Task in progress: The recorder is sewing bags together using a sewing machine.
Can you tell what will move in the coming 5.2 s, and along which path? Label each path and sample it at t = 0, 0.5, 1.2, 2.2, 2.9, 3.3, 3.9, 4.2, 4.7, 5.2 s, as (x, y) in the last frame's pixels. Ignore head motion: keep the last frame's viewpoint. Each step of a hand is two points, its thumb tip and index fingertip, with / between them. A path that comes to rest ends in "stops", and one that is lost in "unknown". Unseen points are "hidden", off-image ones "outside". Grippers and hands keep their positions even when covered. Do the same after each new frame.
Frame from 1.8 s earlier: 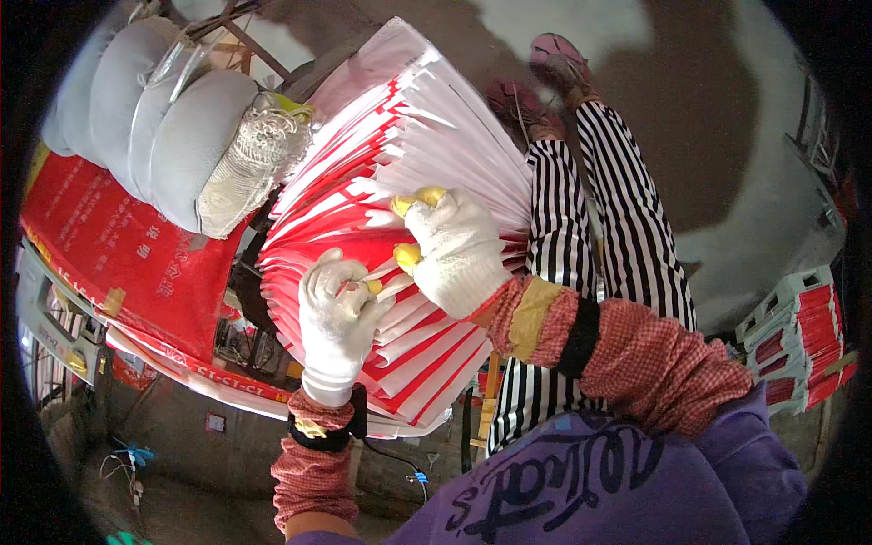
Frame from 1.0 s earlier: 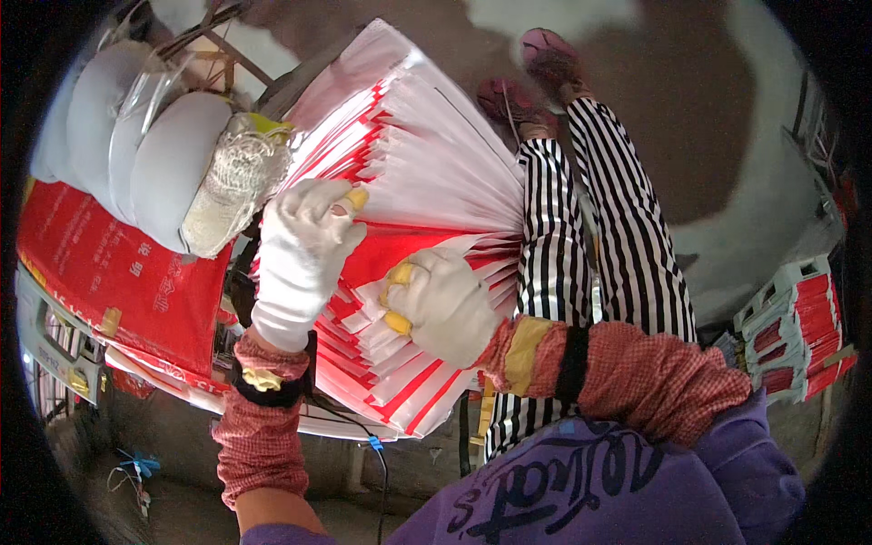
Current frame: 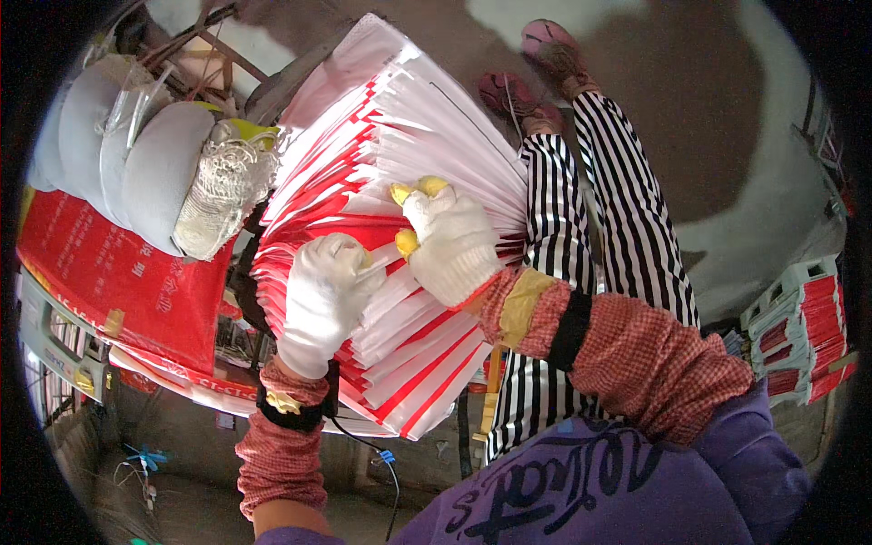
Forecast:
stack of red and white woven bags: (392, 225) (393, 225) (408, 222) (398, 222) (413, 216) (399, 218) (400, 213) (405, 212) stops
left hand: (378, 276)/(362, 269) (379, 273)/(362, 265) (366, 207)/(371, 190) (382, 260)/(371, 262) (371, 200)/(368, 182) (375, 266)/(368, 256) (373, 262)/(369, 245) (373, 172)/(381, 155) (381, 188)/(385, 176) (380, 197)/(382, 188)
right hand: (405, 232)/(406, 187) (410, 244)/(406, 215) (414, 289)/(406, 268) (407, 224)/(404, 205) (406, 260)/(400, 238) (417, 197)/(418, 165) (405, 220)/(411, 209) (409, 246)/(412, 242) stops

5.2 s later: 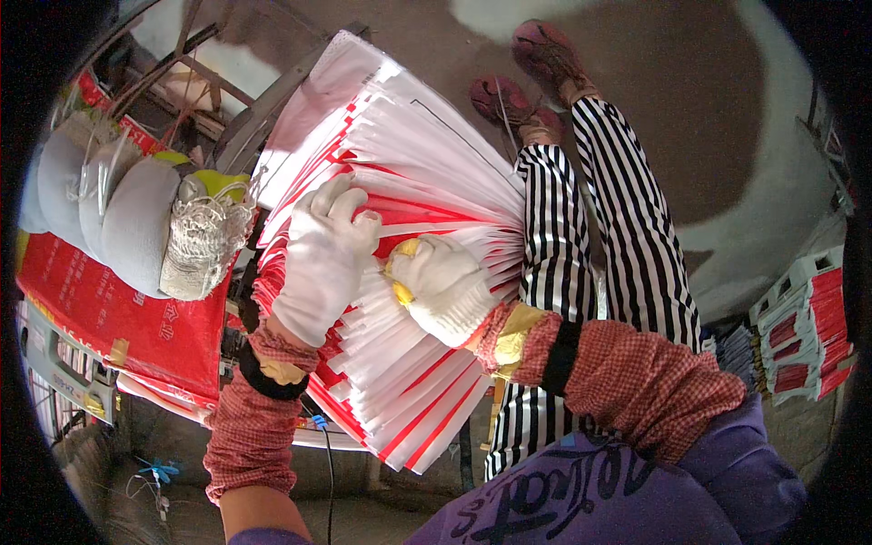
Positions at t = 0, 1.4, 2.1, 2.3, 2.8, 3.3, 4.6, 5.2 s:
left hand: (365, 232)/(367, 222) (378, 287)/(373, 284) (368, 198)/(361, 189) (359, 230)/(356, 223) (360, 242)/(353, 240) (356, 233)/(351, 233) (364, 225)/(362, 222) (363, 226)/(361, 226)
right hand: (402, 282)/(404, 273) (388, 257)/(388, 251) (388, 270)/(390, 265) (397, 260)/(399, 253) (399, 180)/(402, 150) (399, 186)/(397, 168) (402, 176)/(401, 156) (397, 179)/(395, 166)

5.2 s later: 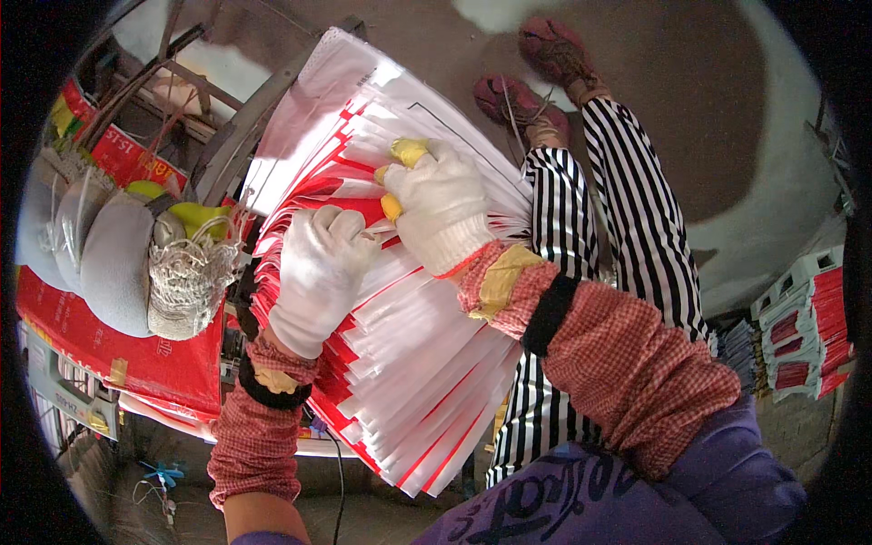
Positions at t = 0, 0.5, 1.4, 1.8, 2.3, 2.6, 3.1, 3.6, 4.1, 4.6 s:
stack of red and white woven bags: (392, 259) (392, 257) (395, 252) (402, 253) (402, 254) (401, 252) (400, 253) (403, 248) stops
left hand: (361, 247)/(359, 248) (371, 188)/(370, 169) (377, 218)/(369, 222) (378, 220)/(370, 222) (390, 158)/(390, 140) (385, 159)/(390, 143) (375, 221)/(374, 218) (385, 225)/(385, 223) (384, 224)/(385, 223) (376, 149)/(392, 130)
right hand: (396, 194)/(394, 180) (394, 224)/(392, 220) (408, 173)/(411, 149) (403, 224)/(407, 217) (403, 236)/(400, 225) (405, 234)/(401, 222) (418, 226)/(413, 214) (408, 178)/(401, 145) (397, 177)/(392, 156) (408, 221)/(395, 203)

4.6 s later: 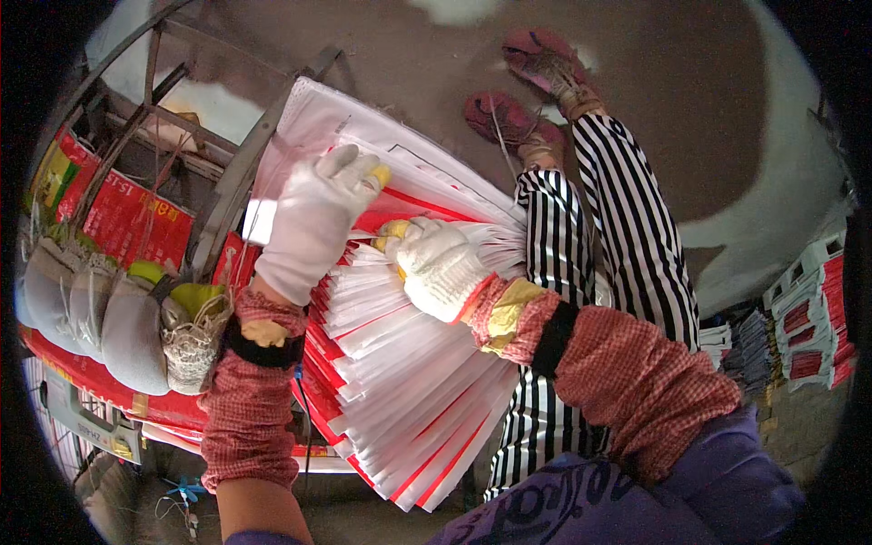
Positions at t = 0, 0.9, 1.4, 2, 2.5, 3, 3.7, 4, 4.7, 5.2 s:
stack of red and white woven bags: (392, 286) (393, 288) (398, 288) (400, 289) (403, 287) (432, 274) (417, 209) (409, 205) (426, 211) (426, 211)
red and white LUXI woven bag: (174, 443) (174, 443) (174, 443) (174, 443) (174, 443) (174, 443) (174, 443) (174, 443) (272, 455) (283, 419)
left hand: (359, 196)/(373, 175) (369, 246)/(359, 253) (363, 242)/(360, 248) (355, 214)/(355, 199) (372, 178)/(358, 157) (416, 286)/(380, 278) (330, 491)/(316, 466) (308, 437)/(289, 452) (324, 438)/(316, 432) (314, 436)/(309, 425)
right hand: (398, 262)/(384, 245) (398, 218)/(388, 199) (374, 197)/(371, 182) (387, 238)/(384, 234) (391, 238)/(387, 231) (418, 167)/(424, 130) (504, 166)/(501, 149) (444, 105)/(451, 111) (192, 412)/(177, 412) (181, 430)/(178, 422)

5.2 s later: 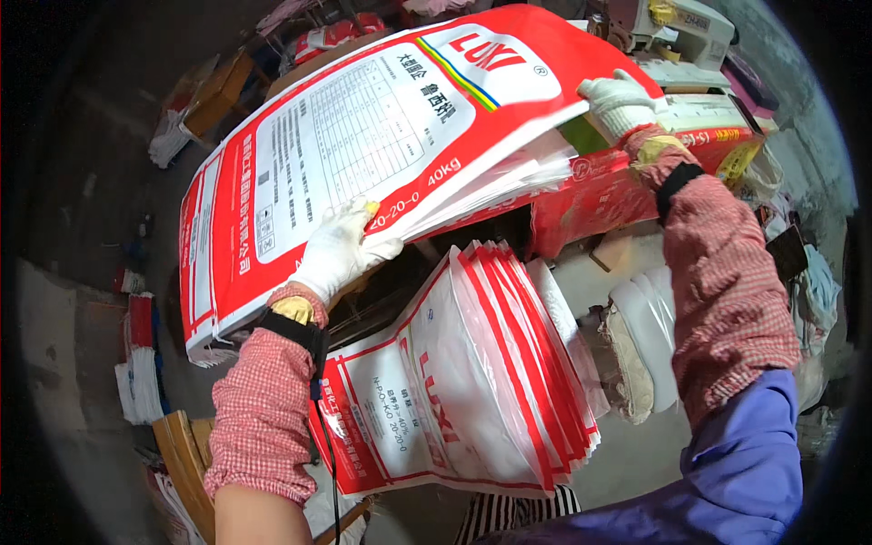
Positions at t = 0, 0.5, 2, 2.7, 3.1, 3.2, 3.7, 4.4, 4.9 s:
stack of red and white woven bags: (463, 368) (463, 368) (511, 384) (481, 386) (457, 392) (454, 395) (414, 418) (410, 406) (409, 405)
red and white LUXI woven bag: (375, 143) (425, 215) (453, 411) (449, 413) (481, 402) (499, 399) (474, 443) stops
left hand: (400, 245)/(370, 207) (311, 365)/(322, 343) (419, 312)/(430, 272) (451, 322)/(459, 319) (472, 320)/(475, 312) (490, 320)/(490, 313) (541, 338)/(547, 340) (539, 335)/(546, 341) (548, 349)/(552, 356)
right hand: (590, 96)/(587, 96) (734, 205)/(733, 203) (545, 520)/(563, 479) (530, 524)/(527, 515) (570, 405)/(566, 397) (567, 388)/(567, 381) (565, 408)/(555, 399) (556, 393)/(555, 385) (554, 398)/(550, 402)

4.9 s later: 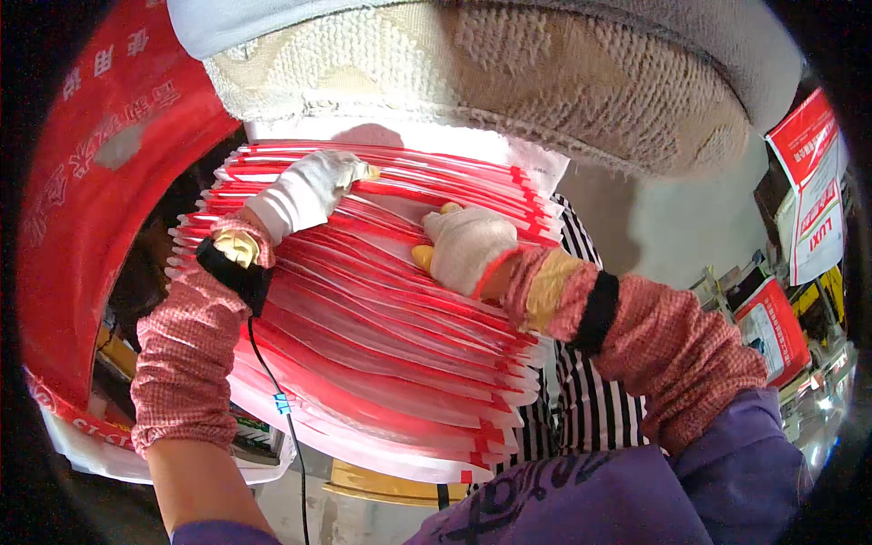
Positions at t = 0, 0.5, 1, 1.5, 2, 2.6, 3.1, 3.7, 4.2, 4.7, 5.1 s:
stack of red and white woven bags: (375, 300) (381, 299) (382, 294) (373, 292) (379, 279) (367, 283) (376, 280) (382, 279) stops
left hand: (349, 179)/(368, 175) (355, 209)/(373, 193) (342, 209)/(337, 201) (339, 227)/(332, 197) (283, 174)/(277, 182) (299, 170)/(292, 164) (322, 159)/(304, 159) (344, 180)/(340, 181) (325, 152)/(333, 148) (332, 150)/(340, 143) (325, 145)/(328, 134)
right hand: (416, 253)/(435, 231) (427, 251)/(443, 222) (434, 243)/(436, 217) (434, 249)/(430, 214) (483, 254)/(456, 208) (359, 201)/(362, 175) (404, 204)/(406, 168) (398, 196)/(403, 169) (380, 178)/(401, 160) (374, 173)/(388, 154) (422, 164)/(411, 151)

